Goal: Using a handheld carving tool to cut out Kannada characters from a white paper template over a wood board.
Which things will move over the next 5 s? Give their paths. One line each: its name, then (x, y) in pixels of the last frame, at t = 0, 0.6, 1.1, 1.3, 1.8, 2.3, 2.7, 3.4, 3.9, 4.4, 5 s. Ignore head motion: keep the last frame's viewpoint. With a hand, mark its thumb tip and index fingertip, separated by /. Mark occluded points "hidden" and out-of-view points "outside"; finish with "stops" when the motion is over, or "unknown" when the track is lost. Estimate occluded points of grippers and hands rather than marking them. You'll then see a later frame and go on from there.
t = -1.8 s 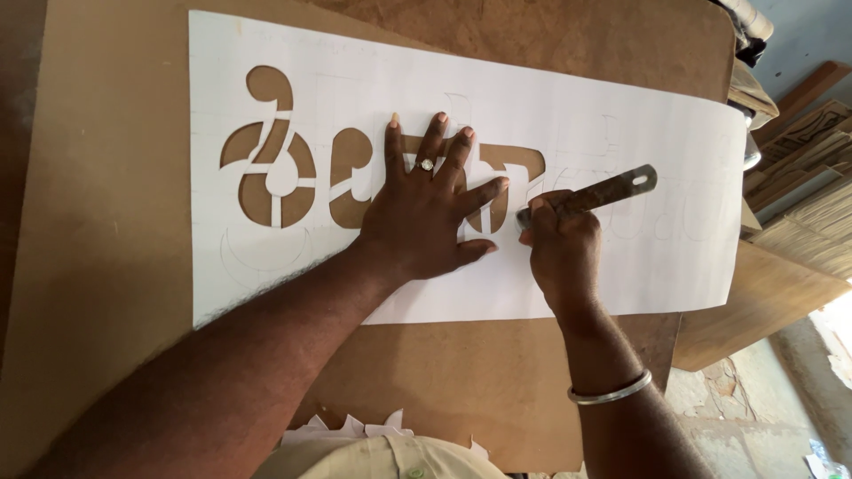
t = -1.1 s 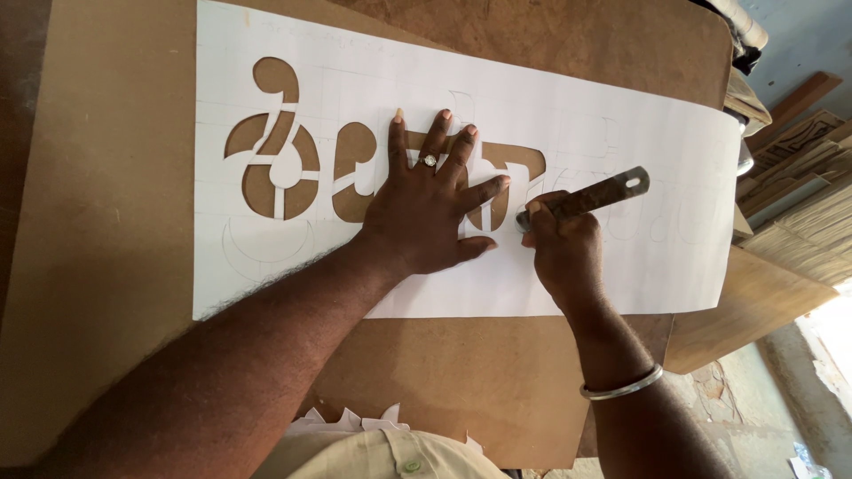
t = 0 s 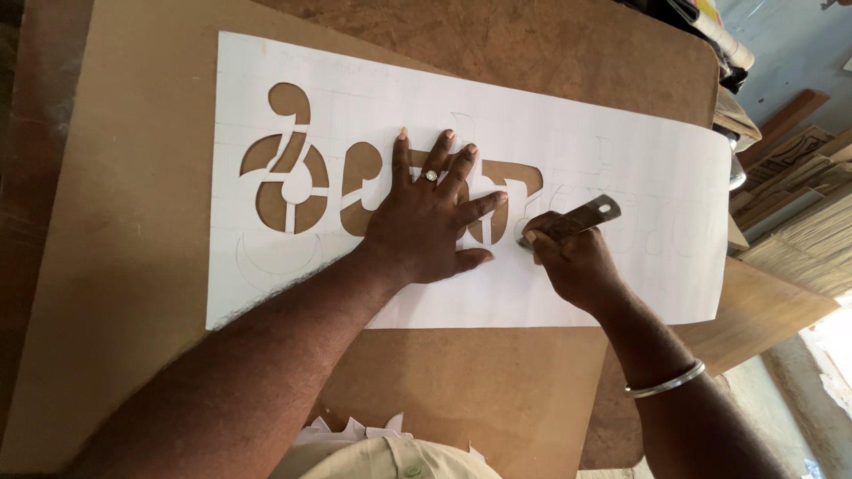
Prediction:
white paper stencil sheet: (490, 200) (507, 194) (537, 197) stops
flat metal carving blade: (572, 222) (598, 292) (583, 272) (596, 231) (588, 223) (586, 219) (580, 215) (575, 220) (570, 222) (566, 221) (556, 218)
left hand: (489, 260)/(499, 195) (493, 235)/(522, 167) (508, 193)/(516, 141) (514, 196)/(518, 140) stops
right hand: (535, 232)/(529, 240) (543, 270)/(541, 260) (531, 259)/(523, 259) (549, 227)/(538, 232) (539, 224)/(530, 232) (538, 221)/(529, 231) (532, 223)/(526, 231) (533, 231)/(528, 237) (532, 234)/(529, 242) (532, 236)/(529, 235) (530, 237)/(529, 233)

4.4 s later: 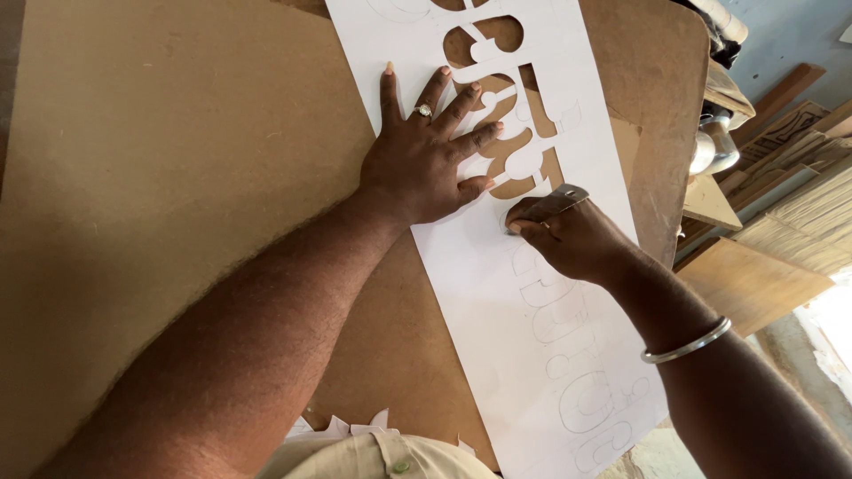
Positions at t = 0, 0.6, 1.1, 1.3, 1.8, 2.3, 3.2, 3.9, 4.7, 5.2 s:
flat metal carving blade: (550, 208) (540, 205) (547, 256) (530, 266) (557, 268) (564, 272) (557, 280) (558, 280) (595, 231) (573, 218)
small white paper cutout: hidden hidden hidden (511, 207) (533, 206) (552, 219) stops
left hand: (493, 188)/(493, 127) (496, 185)/(495, 125) (483, 181)/(484, 120) (480, 174)/(485, 108) (493, 182)/(502, 121) (497, 180)/(505, 119) (488, 191)/(498, 128) (492, 236)/(502, 177) (497, 224)/(494, 203) (511, 214)/(507, 213)
right hand: (516, 225)/(513, 224) (514, 226)/(512, 222) (516, 242)/(508, 231) (503, 238)/(499, 226) (533, 236)/(532, 230) (531, 249)/(527, 239) (547, 241)/(548, 218) (537, 233)/(532, 210) (555, 211)/(542, 206) (564, 206)/(546, 206)

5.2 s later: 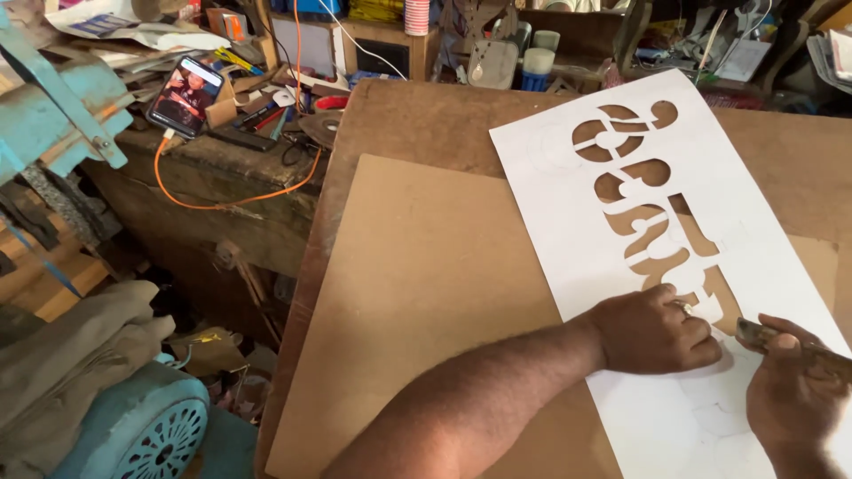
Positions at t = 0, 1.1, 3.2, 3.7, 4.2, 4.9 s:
white paper stencil sheet: (692, 293) (692, 293) (706, 297) (620, 325) (600, 317) (594, 324)
flat metal carving blade: (803, 353) outside hidden hidden hidden (728, 340)
left hand: (698, 341)/(694, 340) (705, 399)/(694, 397) (622, 426)/(630, 391) (627, 440)/(629, 397) (633, 449)/(637, 392) (631, 461)/(636, 401)
right hand: (781, 336)/(760, 336) (799, 333)/(780, 325) unknown

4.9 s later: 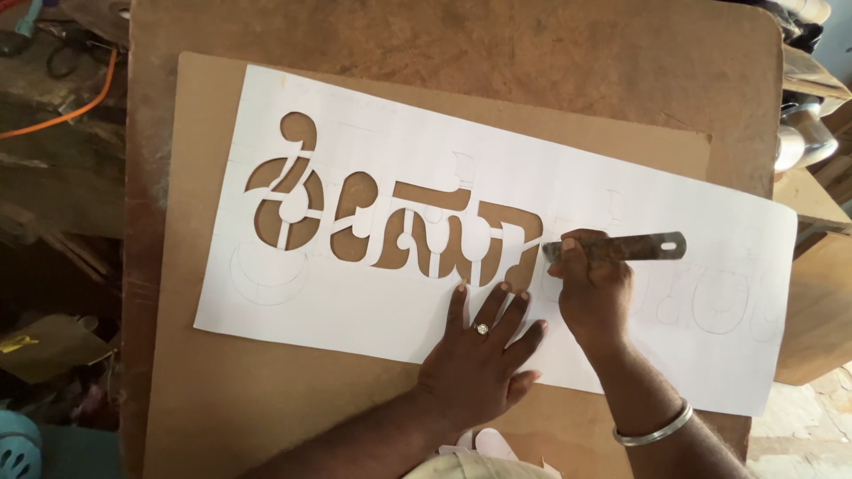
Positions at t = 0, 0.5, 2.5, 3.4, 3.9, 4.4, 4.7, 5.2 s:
white paper stencil sheet: (495, 246) (495, 246) (555, 267) stops
flat metal carving blade: (615, 249) (609, 250) (650, 239) (595, 237) (588, 231) (586, 232) (585, 228) (582, 225)
left hand: (534, 377)/(538, 321) (533, 378)/(537, 324) (499, 312)/(489, 249) (513, 317)/(501, 250) (515, 315)/(489, 248) stops
right hand: (573, 243)/(563, 244) (569, 245)/(561, 246) (641, 242)/(643, 230) (546, 235)/(540, 237) (540, 233)/(533, 239) (541, 235)/(532, 245) (540, 232)/(531, 248) (534, 229)/(528, 241)

